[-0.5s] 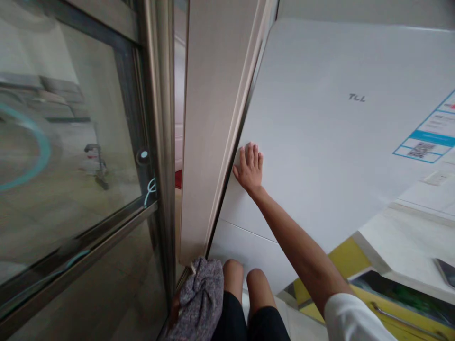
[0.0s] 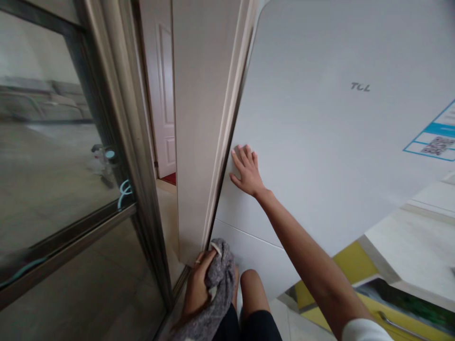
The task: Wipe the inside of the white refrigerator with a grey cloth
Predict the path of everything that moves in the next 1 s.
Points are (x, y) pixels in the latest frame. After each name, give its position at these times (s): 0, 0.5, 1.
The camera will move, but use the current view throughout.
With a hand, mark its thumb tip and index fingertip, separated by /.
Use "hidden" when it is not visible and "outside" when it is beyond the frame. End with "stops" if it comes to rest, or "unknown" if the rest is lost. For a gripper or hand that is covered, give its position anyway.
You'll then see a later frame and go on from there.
grey cloth: hidden (251, 246) (281, 260)
right hand: (232, 175)/(231, 153) (279, 254)/(279, 229) (295, 280)/(292, 264)

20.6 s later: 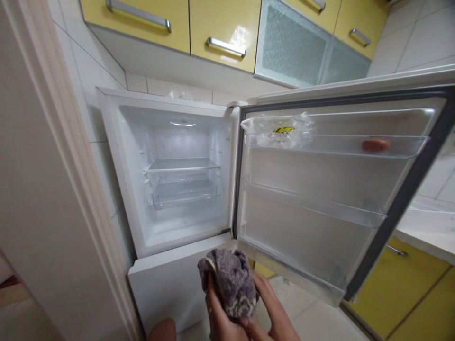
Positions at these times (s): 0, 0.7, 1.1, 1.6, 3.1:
grey cloth: (230, 279) (296, 265) (327, 239) (284, 214) (307, 268)
left hand: (243, 302)/(208, 275) (268, 314)/(241, 269) (237, 214)/(232, 198) (267, 188)/(271, 187) (264, 189)/(271, 188)
right hand: (248, 319)/(246, 277) (294, 262)/(311, 244) (325, 241)/(339, 227) (286, 217)/(300, 204) (308, 269)/(300, 267)

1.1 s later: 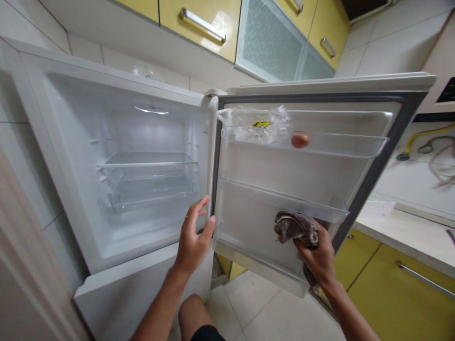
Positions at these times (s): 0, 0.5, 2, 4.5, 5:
grey cloth: (299, 233) (261, 211) (280, 261) (206, 264) (254, 287)
left hand: (211, 216)/(207, 198) (245, 186)/(249, 184) stops
right hand: (297, 235)/(308, 222) (262, 214)/(276, 200) (281, 262)/(274, 261) (210, 240)/(203, 240) unknown

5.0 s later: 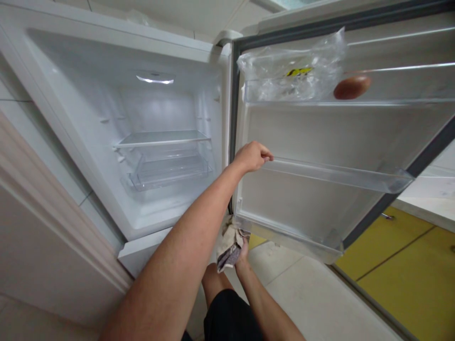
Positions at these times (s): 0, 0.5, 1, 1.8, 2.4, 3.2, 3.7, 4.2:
grey cloth: (275, 263) (338, 293) (320, 249) (244, 212) (288, 184) (286, 207) (252, 216) hidden
white upper refrigerator door: (320, 152) (326, 149) (331, 146) (327, 148) (319, 147) (320, 144) (320, 144) (316, 146)

